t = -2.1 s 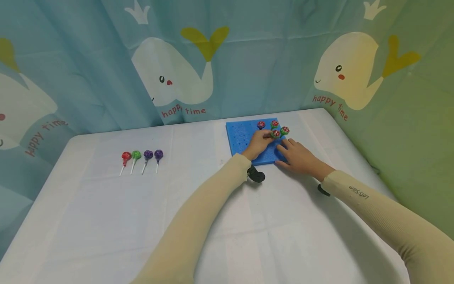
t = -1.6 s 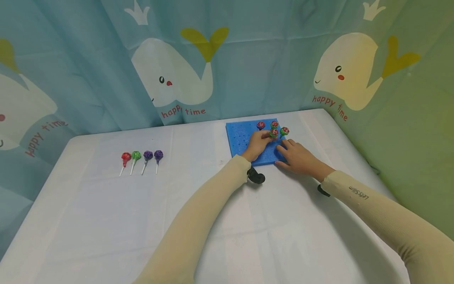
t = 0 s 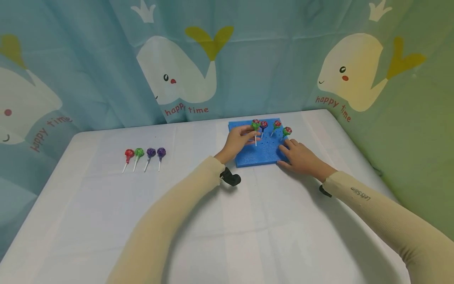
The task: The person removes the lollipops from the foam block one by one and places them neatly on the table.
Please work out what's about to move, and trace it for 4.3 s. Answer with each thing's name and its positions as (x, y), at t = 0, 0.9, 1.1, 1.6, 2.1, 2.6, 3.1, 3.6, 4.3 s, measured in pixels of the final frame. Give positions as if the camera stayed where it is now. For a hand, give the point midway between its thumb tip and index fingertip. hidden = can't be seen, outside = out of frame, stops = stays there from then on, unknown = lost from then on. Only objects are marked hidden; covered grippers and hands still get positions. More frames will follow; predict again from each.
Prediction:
green lollipop: (256, 125) (228, 127) (218, 128) (196, 130) (179, 138) (173, 145) (171, 150) stops
left hand: (258, 131) (230, 134) (219, 135) (197, 139) (180, 146) (173, 153) (170, 157) stops

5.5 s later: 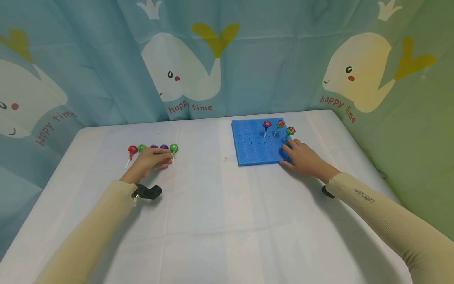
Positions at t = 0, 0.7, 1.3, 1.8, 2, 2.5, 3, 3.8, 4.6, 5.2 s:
left hand: (170, 153) (174, 145) (193, 140) (214, 136) (223, 134) (244, 130) (267, 129) (284, 134) (287, 132) (288, 136)

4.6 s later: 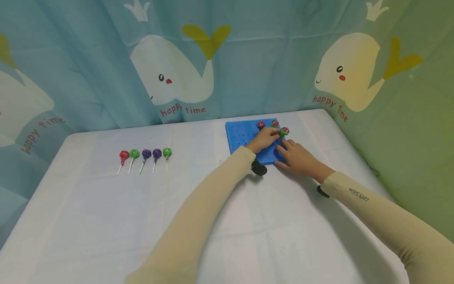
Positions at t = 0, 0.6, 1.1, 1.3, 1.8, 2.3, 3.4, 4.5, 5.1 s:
green lollipop: (284, 132) (282, 134) (280, 132) (280, 130) (278, 129) (273, 130) (250, 136) (188, 133) (137, 132)
left hand: (281, 133) (282, 136) (280, 134) (281, 133) (279, 133) (274, 133) (249, 142) (188, 139) (137, 139)

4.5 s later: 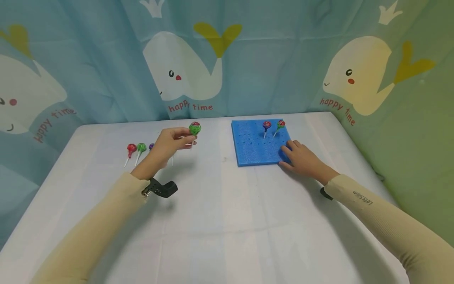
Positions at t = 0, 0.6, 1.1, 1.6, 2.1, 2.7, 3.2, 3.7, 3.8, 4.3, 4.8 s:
green lollipop: (195, 129) (146, 126) (119, 133) (113, 139) (114, 145) (119, 148) stops
left hand: (195, 135) (146, 133) (118, 139) (111, 145) (114, 152) stops

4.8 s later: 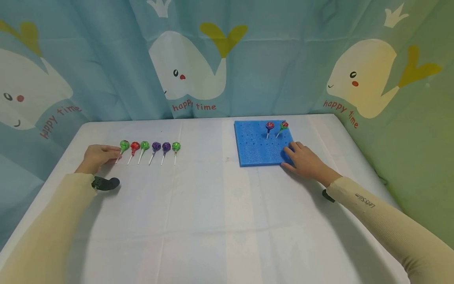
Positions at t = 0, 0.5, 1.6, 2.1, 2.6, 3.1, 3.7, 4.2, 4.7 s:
left hand: (118, 152) (116, 153) (117, 153) (118, 153) (114, 150) (110, 133) (132, 120) (168, 115) (200, 115)

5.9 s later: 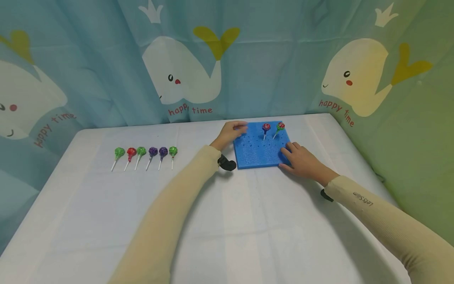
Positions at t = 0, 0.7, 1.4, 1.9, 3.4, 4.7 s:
purple lollipop: (266, 128) (266, 128) (265, 129) (264, 128) (245, 125) (210, 126)
left hand: (247, 126) (262, 129) (266, 132) (265, 132) (247, 131) (211, 134)

